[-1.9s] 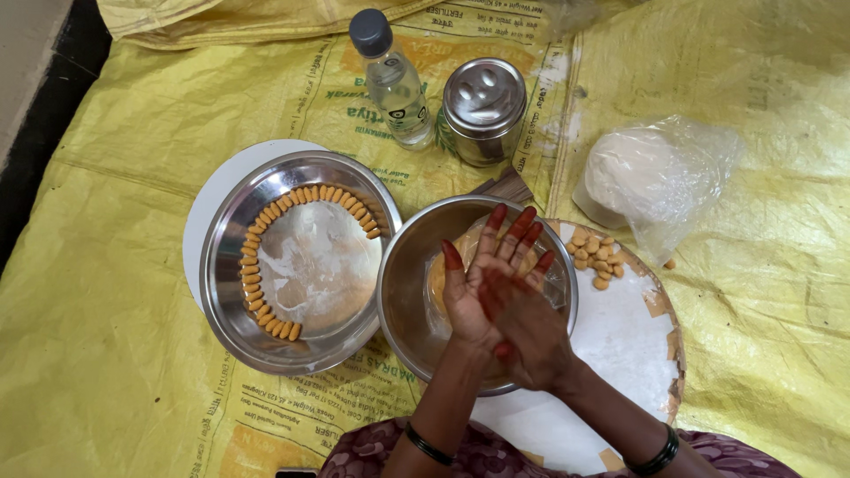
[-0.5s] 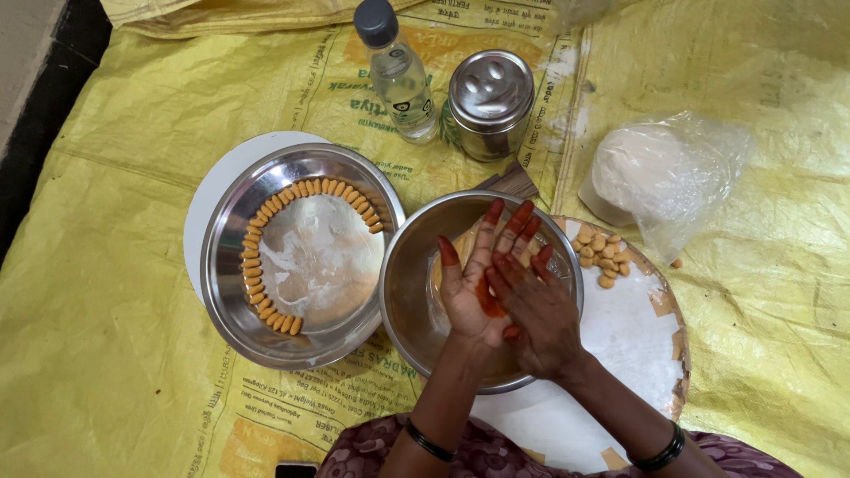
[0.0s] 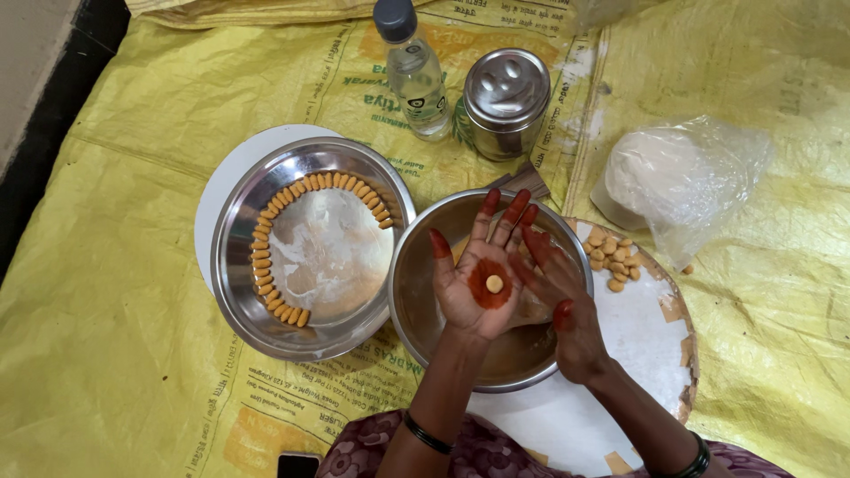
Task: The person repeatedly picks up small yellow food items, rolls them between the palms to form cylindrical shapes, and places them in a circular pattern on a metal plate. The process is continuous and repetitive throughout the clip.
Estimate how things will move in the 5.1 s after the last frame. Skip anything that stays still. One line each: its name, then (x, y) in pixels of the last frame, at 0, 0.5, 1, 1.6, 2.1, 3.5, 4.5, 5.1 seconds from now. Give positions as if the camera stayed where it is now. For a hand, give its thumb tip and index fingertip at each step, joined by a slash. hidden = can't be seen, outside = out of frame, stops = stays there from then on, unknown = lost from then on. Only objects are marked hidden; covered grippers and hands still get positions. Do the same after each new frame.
left hand: (427, 231)/(498, 191) (444, 231)/(512, 195) (503, 232)/(525, 203) (521, 252)/(524, 236) (530, 306)/(513, 240) (533, 302)/(524, 245) (540, 301)/(523, 241) (539, 266)/(544, 243)
right hand: (565, 307)/(508, 262) (522, 293)/(513, 272) (600, 250)/(597, 225) (597, 278)/(600, 272) (528, 279)/(527, 260) (537, 278)/(534, 257) (550, 270)/(540, 260) (565, 262)/(555, 245)

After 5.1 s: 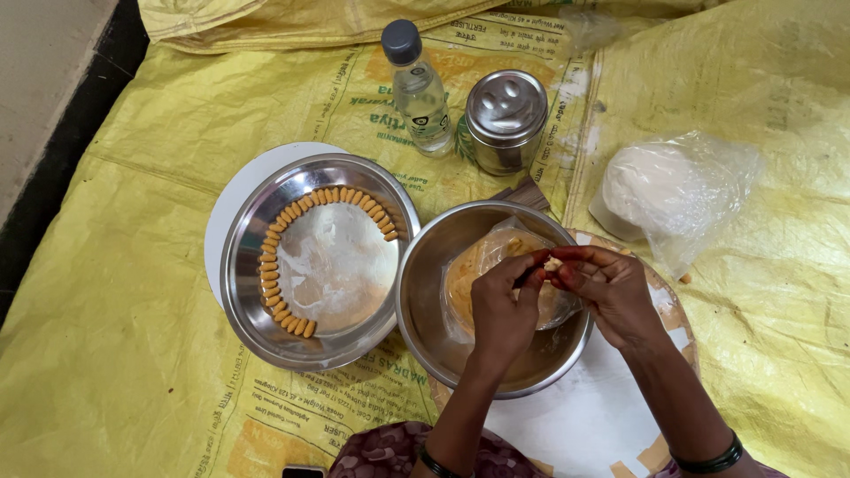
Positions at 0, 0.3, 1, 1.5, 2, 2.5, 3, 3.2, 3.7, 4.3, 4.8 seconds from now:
left hand: (540, 274)/(544, 252) (542, 277)/(548, 261) (550, 279)/(547, 252) (539, 273)/(531, 249) (550, 275)/(529, 243) (553, 284)/(539, 248) (539, 281)/(535, 249) (549, 277)/(525, 242) (551, 280)/(527, 246) (505, 254)/(527, 219) (450, 252)/(510, 210)
right hand: (565, 271)/(555, 254) (561, 277)/(560, 261) (557, 276)/(556, 258) (554, 278)/(550, 261) (559, 277)/(548, 260) (561, 281)/(556, 267) (555, 285)/(551, 263) (555, 282)/(556, 268) (566, 279)/(563, 259) (553, 285)/(551, 264) (519, 329)/(510, 297)

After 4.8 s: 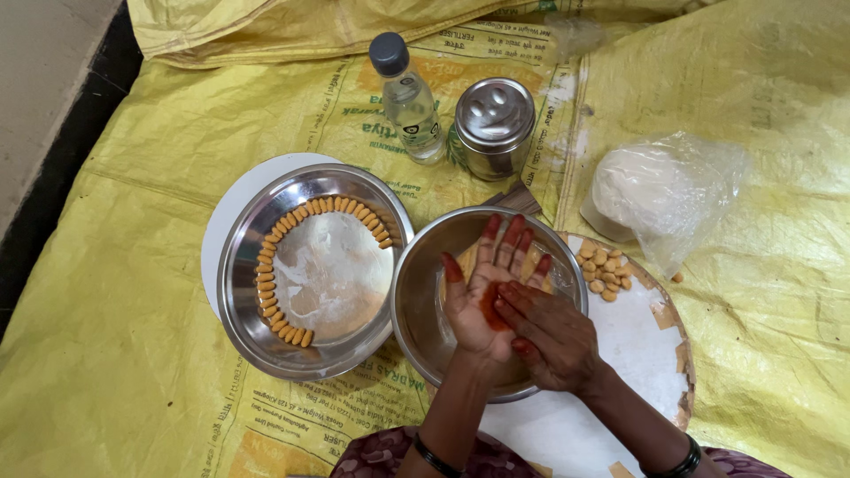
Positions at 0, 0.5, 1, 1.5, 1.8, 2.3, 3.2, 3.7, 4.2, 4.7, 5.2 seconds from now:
right hand: (513, 332)/(503, 300) (524, 314)/(514, 280) (516, 334)/(498, 294) (520, 318)/(505, 280) (516, 327)/(498, 292) (518, 322)/(505, 282) (510, 337)/(488, 301) (524, 315)/(516, 277) (512, 336)/(496, 303) (517, 314)/(510, 277) (512, 356)/(488, 304)

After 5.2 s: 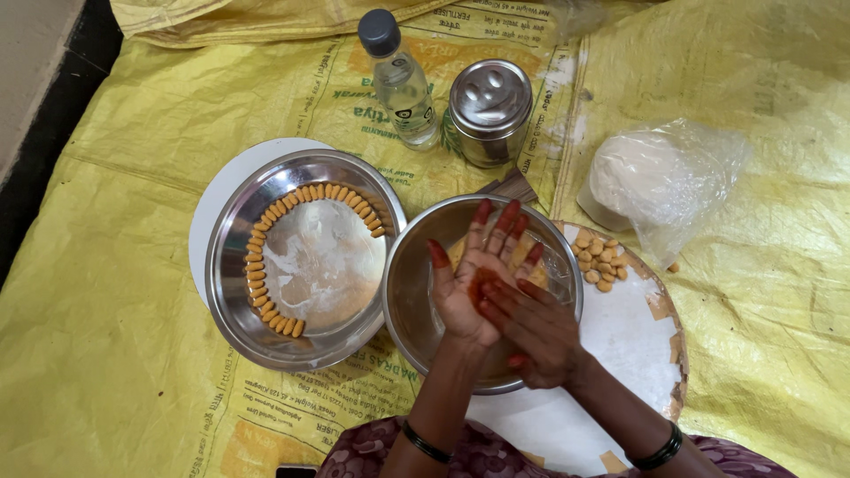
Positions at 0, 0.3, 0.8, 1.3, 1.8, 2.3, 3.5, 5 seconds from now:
small yellow dough piece: (494, 286) (493, 288) (491, 290) (487, 285) (482, 289) hidden hidden (622, 291)
left hand: (426, 244)/(490, 198) (435, 244)/(502, 202) (424, 244)/(487, 198) (428, 244)/(493, 201) (428, 243)/(491, 202) (440, 240)/(502, 204) (519, 252)/(523, 240) (525, 309)/(522, 248)
right hand: (507, 351)/(483, 298) (501, 343)/(486, 296) (509, 329)/(495, 290) (505, 320)/(496, 277) (499, 324)/(486, 281) (499, 305)/(501, 283) (626, 279)/(627, 271) (538, 277)/(524, 262)

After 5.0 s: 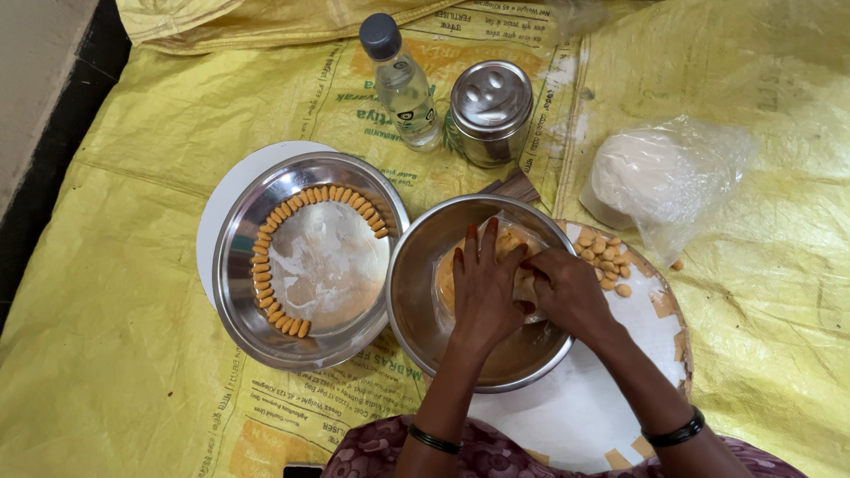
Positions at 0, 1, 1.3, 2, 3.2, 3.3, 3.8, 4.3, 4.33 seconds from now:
small yellow dough piece: hidden (555, 255) (551, 263) (548, 267) stops
left hand: (526, 308)/(522, 248) (532, 292)/(523, 245) (545, 272)/(545, 254) (539, 272)/(537, 249) (542, 269)/(516, 250) (540, 269)/(516, 249) (536, 271)/(515, 246) (543, 279)/(527, 245) (539, 278)/(524, 244)
right hand: (539, 277)/(525, 262) (565, 254)/(555, 241) (566, 271)/(560, 254) (557, 276)/(557, 261) (561, 275)/(553, 262) (562, 271)/(551, 263) (555, 276)/(547, 262) stops

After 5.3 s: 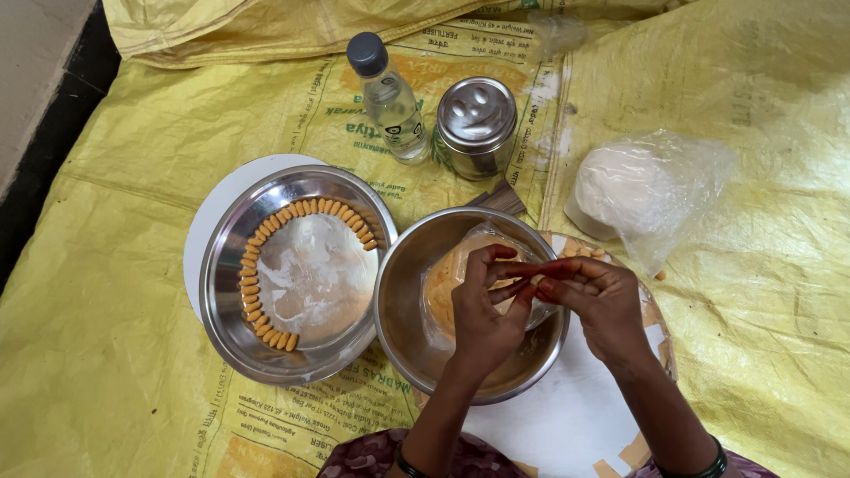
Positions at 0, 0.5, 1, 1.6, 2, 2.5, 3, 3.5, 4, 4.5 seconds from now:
left hand: (532, 287)/(509, 251) (528, 283)/(494, 243) (530, 284)/(501, 244) (525, 278)/(495, 243) (533, 284)/(505, 245) (515, 263)/(502, 236) (433, 254)/(491, 216) (422, 258)/(480, 215) stops
right hand: (550, 285)/(546, 267) (543, 286)/(541, 273) (546, 282)/(543, 271) (538, 284)/(537, 267) (545, 282)/(542, 266) (538, 285)/(538, 266) (498, 322)/(488, 289) (495, 338)/(478, 308) (500, 329)/(489, 291) (501, 341)/(477, 311)

